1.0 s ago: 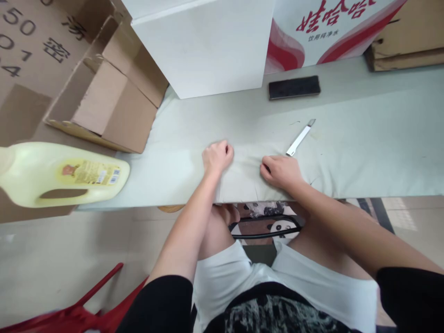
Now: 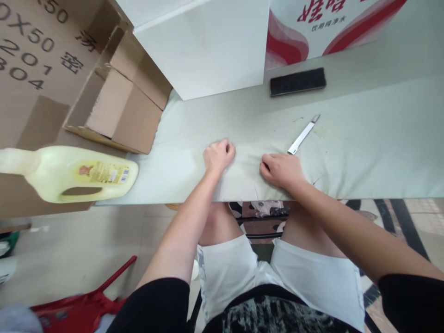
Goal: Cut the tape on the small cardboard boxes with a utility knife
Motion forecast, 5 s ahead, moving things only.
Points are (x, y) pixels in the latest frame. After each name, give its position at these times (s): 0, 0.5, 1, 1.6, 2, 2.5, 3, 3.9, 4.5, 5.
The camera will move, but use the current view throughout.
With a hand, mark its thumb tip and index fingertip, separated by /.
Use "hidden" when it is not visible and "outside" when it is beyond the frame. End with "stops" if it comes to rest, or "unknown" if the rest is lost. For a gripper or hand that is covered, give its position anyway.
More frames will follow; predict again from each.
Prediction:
small brown cardboard box: (117, 111) (115, 99) (146, 123) (228, 125) (229, 124) (229, 126) (234, 128) (237, 133) (236, 133) (240, 134)
left hand: (230, 145)/(227, 152) (159, 116)/(141, 112) (152, 133)/(136, 135) (172, 140)/(184, 135) (180, 143)/(185, 120) (174, 146)/(197, 128) (187, 155)/(207, 135) (203, 149)/(197, 139) (215, 138)/(195, 104) (235, 153)/(228, 127)
right hand: (262, 163)/(266, 167) (262, 163)/(266, 167) (261, 163)/(266, 167) (262, 162)/(265, 166) (268, 159)/(266, 158) (264, 135)/(259, 124) (268, 147)/(273, 110) (264, 144)/(269, 119) (268, 136)/(272, 109) (267, 136)/(267, 110)

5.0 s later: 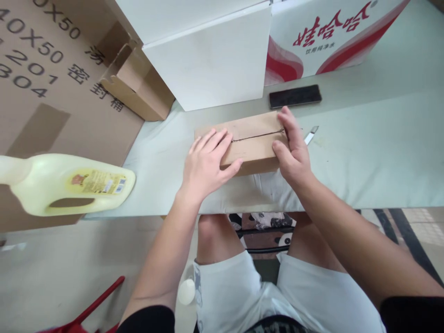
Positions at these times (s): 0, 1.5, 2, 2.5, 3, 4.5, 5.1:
small brown cardboard box: (243, 143) (242, 134) (237, 130) (246, 138) (249, 137) (253, 140) (246, 137)
white utility knife: (307, 140) (307, 140) (307, 140) (307, 140) hidden (321, 128) (285, 152)
left hand: (240, 162)/(232, 136) (235, 160)/(224, 132) (214, 140)/(224, 147) (219, 138)/(218, 137) (231, 151)/(245, 137) (241, 152)/(251, 140) (252, 156)/(255, 140)
right hand: (273, 145)/(271, 120) (288, 140)/(279, 116) (267, 145)/(254, 123) (263, 154)/(257, 131) (281, 140)/(282, 132) (305, 129)/(303, 113) (261, 145)/(261, 137)

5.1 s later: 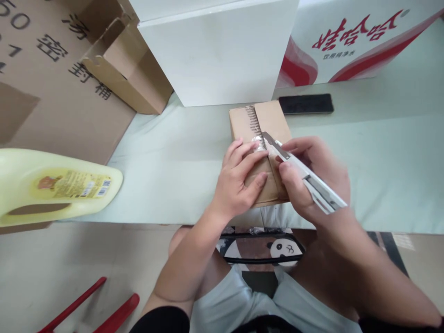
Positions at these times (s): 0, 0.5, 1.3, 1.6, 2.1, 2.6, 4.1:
white utility knife: (305, 174) (299, 175) (294, 175) (295, 178) (296, 176) (294, 176) (306, 182)
right hand: (281, 164)/(281, 155) (280, 167)/(278, 162) (278, 168)/(274, 165) (279, 173)/(273, 166) (281, 172)/(273, 166) (279, 170)/(272, 166) (285, 174)/(285, 172)

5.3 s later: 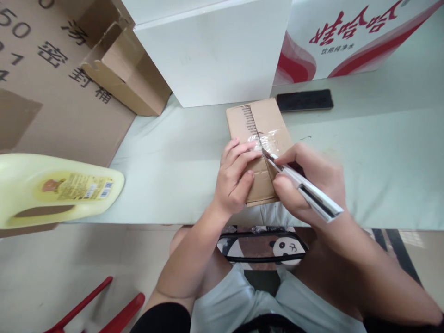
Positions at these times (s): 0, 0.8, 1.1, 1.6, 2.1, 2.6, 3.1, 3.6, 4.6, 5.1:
small brown cardboard box: (257, 150) (257, 150) (258, 150) (262, 151) (240, 148) (237, 145) (242, 132) (250, 137) (246, 135) (250, 140)
white utility knife: (305, 188) (314, 191) hidden (339, 139) (298, 149) (301, 151) (306, 148) (306, 148) hidden hidden
left hand: (256, 172)/(264, 157) (255, 171)/(263, 156) (253, 171)/(261, 155) (249, 171)/(258, 156) (211, 169)/(219, 157) (202, 151)/(200, 147) (203, 152)/(197, 145) (193, 153)/(200, 143) (209, 152)/(208, 151) (213, 155)/(211, 156)
right hand: (282, 177)/(281, 175) (289, 181)/(286, 178) (296, 188)/(295, 185) (319, 136)/(326, 121) (292, 157)/(294, 142) (301, 158)/(293, 145) (288, 157)/(280, 150) (275, 159)/(278, 143) (298, 137)/(295, 146) (285, 146)/(283, 142)

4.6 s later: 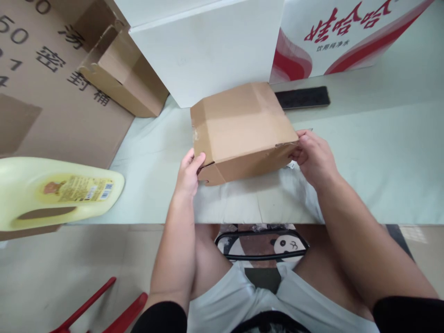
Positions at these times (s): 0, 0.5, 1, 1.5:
right hand: (294, 135)/(291, 144) (281, 144)/(280, 140) (271, 160)/(290, 123) (265, 171)/(287, 122)

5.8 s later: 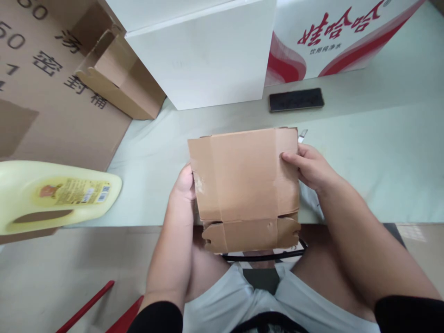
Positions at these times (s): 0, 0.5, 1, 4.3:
small brown cardboard box: (247, 188) (253, 190) (248, 174) (374, 66)
right hand: (278, 154)/(275, 152) (278, 148)/(280, 139) (284, 143)/(285, 141) (349, 109)/(356, 104)

